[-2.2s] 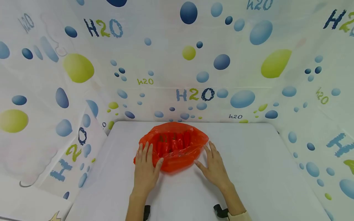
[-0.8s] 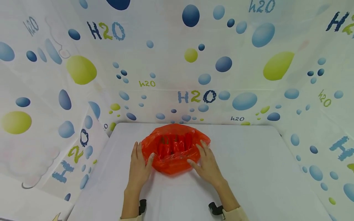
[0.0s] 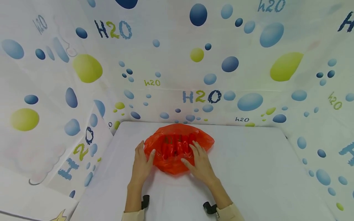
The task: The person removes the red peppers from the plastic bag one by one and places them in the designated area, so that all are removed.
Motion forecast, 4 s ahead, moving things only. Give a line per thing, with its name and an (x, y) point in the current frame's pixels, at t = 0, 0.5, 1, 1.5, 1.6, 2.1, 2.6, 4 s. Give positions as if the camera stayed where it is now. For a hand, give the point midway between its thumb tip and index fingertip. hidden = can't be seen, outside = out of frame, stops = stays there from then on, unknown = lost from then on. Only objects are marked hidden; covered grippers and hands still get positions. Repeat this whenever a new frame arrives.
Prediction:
right hand: (181, 152) (177, 152) (177, 151) (178, 153) (177, 154) (176, 155) (175, 157) (178, 154)

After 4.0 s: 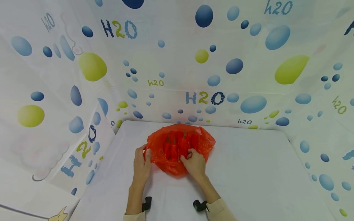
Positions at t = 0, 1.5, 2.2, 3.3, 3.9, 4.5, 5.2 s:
red chili pepper: (184, 147) (200, 143) (207, 143) (218, 143) (224, 144) (235, 143) (239, 146)
right hand: (180, 155) (197, 148) (204, 149) (213, 149) (220, 149) (232, 147) (238, 150)

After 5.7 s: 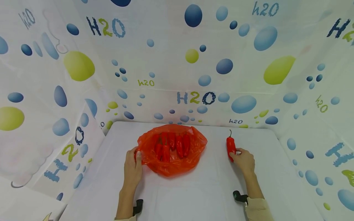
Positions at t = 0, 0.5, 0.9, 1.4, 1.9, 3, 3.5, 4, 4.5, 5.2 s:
right hand: (229, 152) (229, 152) (229, 153) (231, 152) (231, 144) (201, 140) (190, 145) (182, 147) (176, 150) (172, 153)

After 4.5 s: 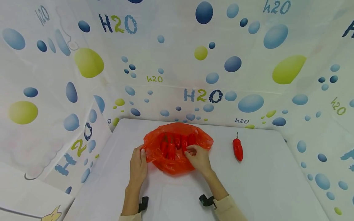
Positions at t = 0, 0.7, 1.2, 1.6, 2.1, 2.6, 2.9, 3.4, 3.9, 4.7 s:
red chili pepper: (171, 152) (171, 152) (171, 152) (171, 152) (172, 152) (173, 151) (173, 151) (173, 151) (174, 150) (179, 145)
right hand: (182, 151) (177, 153) (174, 154) (170, 156) (167, 160) (168, 160) (169, 159) (170, 158) (171, 156) (176, 151)

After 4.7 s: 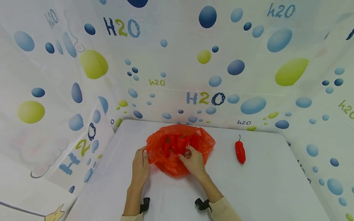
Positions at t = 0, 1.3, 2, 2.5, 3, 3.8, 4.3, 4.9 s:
red chili pepper: (181, 147) (197, 141) (207, 141) (213, 143) (220, 145) (226, 148) (228, 151) (228, 151)
right hand: (177, 152) (192, 146) (203, 145) (209, 146) (217, 147) (223, 151) (226, 153) (226, 154)

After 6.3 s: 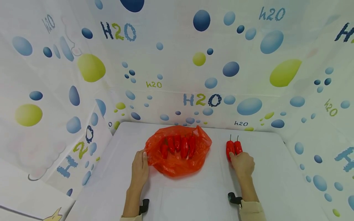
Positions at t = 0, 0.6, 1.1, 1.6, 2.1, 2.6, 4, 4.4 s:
right hand: (229, 158) (226, 152) (209, 147) (197, 146) (189, 147) (189, 149) (191, 150) (192, 151)

